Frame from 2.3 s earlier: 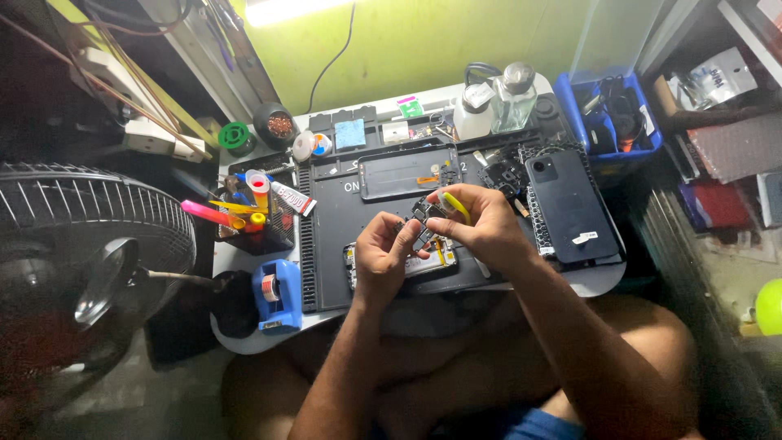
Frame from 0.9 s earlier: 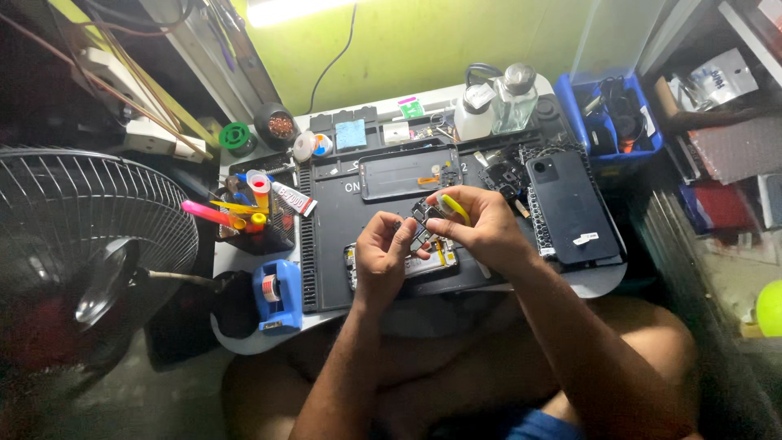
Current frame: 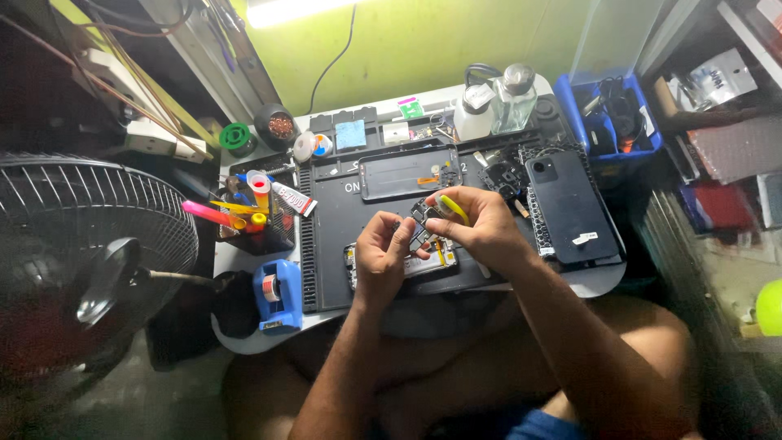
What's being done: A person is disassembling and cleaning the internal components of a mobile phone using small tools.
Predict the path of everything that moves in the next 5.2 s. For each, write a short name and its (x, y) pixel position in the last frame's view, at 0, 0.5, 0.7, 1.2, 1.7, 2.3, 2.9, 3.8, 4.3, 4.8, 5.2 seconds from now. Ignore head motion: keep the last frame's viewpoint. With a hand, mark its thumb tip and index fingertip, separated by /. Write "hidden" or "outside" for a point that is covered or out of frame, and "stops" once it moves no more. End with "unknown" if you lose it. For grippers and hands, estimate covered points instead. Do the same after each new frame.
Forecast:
small yellow-handled brush: (453, 207) (453, 207) (453, 207) (453, 207) (450, 212) (446, 214) (444, 214) (445, 215) (445, 216) (446, 221) (440, 230)
right hand: (428, 225)/(425, 203) (427, 226)/(425, 203) (426, 225)/(423, 203) (428, 224)/(424, 200) (425, 222)/(419, 200) (422, 223)/(425, 232) (420, 231)/(422, 235) (420, 231)/(421, 236) (416, 231)/(420, 236) (418, 237)/(418, 230) (415, 252)/(408, 231)

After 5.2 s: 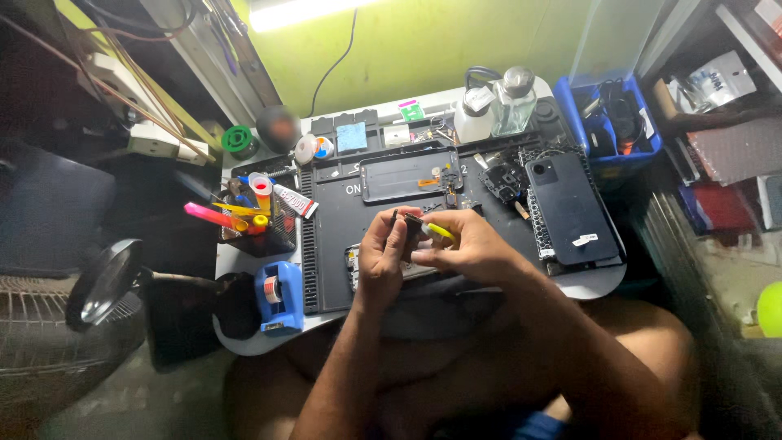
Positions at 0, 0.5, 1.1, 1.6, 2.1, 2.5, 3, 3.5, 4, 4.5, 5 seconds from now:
small yellow-handled brush: (440, 231) (415, 255) stops
left hand: (406, 217)/(420, 220) (391, 222)/(411, 210) (388, 220)/(406, 225) (390, 221)/(408, 220) (392, 222)/(408, 224) (388, 221)/(404, 223) (392, 221)/(409, 220) (391, 222)/(409, 225) stops
right hand: (415, 254)/(408, 233) (393, 278)/(395, 268) (389, 284)/(388, 260) (389, 291)/(391, 270) (387, 287)/(389, 259) (390, 288)/(390, 265) (389, 286)/(389, 265) (391, 288)/(386, 256) (390, 287)/(388, 251) (390, 290)/(387, 265) (385, 291)/(385, 253)

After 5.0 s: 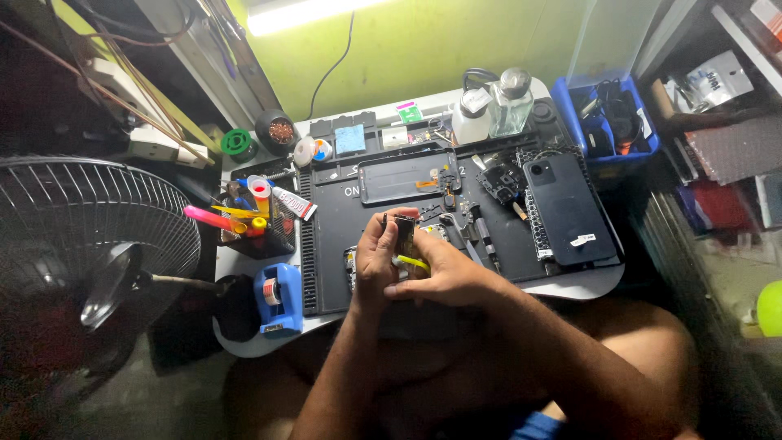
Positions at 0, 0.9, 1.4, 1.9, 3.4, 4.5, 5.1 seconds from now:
phone circuit board: (403, 233) (404, 233) (394, 222) (399, 214) (402, 196) stops
small yellow-handled brush: (412, 260) (413, 260) (446, 209) (432, 208) (413, 182) (404, 201) (402, 199)
left hand: (390, 224)/(407, 228) (390, 222)/(406, 225) (387, 219)/(393, 219) (417, 220)/(399, 212) (407, 217)/(403, 161) (407, 227)/(410, 169) (405, 224)/(411, 166)
right hand: (384, 291)/(383, 254) (390, 288)/(388, 256) (427, 226)/(431, 206) (428, 201)/(426, 197) (412, 182)/(407, 178) (407, 195)/(401, 187) (405, 212)/(399, 202)

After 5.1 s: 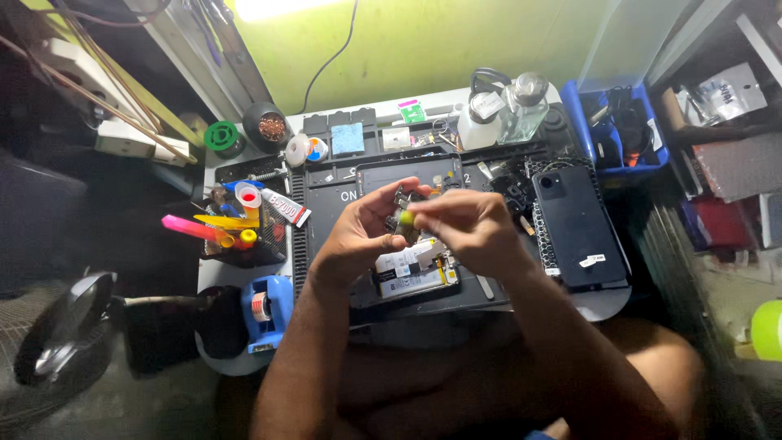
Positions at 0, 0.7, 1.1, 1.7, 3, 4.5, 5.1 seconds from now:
small yellow-handled brush: (408, 219) (407, 233) (416, 202) (414, 210) (412, 217) stops
right hand: (411, 233)/(404, 222) (412, 231)/(405, 220) (424, 202)/(419, 193) (424, 206)/(418, 196) (414, 220)/(408, 210) stops

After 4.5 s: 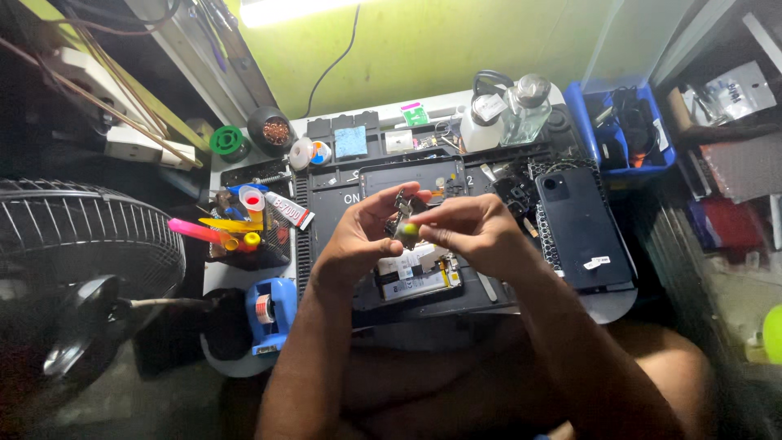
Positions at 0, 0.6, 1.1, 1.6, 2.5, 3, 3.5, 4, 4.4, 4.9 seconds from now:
small yellow-handled brush: (411, 229) (411, 225) (409, 228) (409, 232) (413, 219) (414, 219) (414, 219) (413, 219) (414, 214) (416, 207)
right hand: (415, 227)/(409, 216) (415, 225)/(410, 214) (417, 233)/(409, 221) (418, 234)/(410, 222) (418, 221)/(412, 214) (420, 221)/(411, 212) (421, 221)/(413, 213) (419, 223)/(412, 213) (418, 222)/(412, 211) (414, 209)/(413, 201)

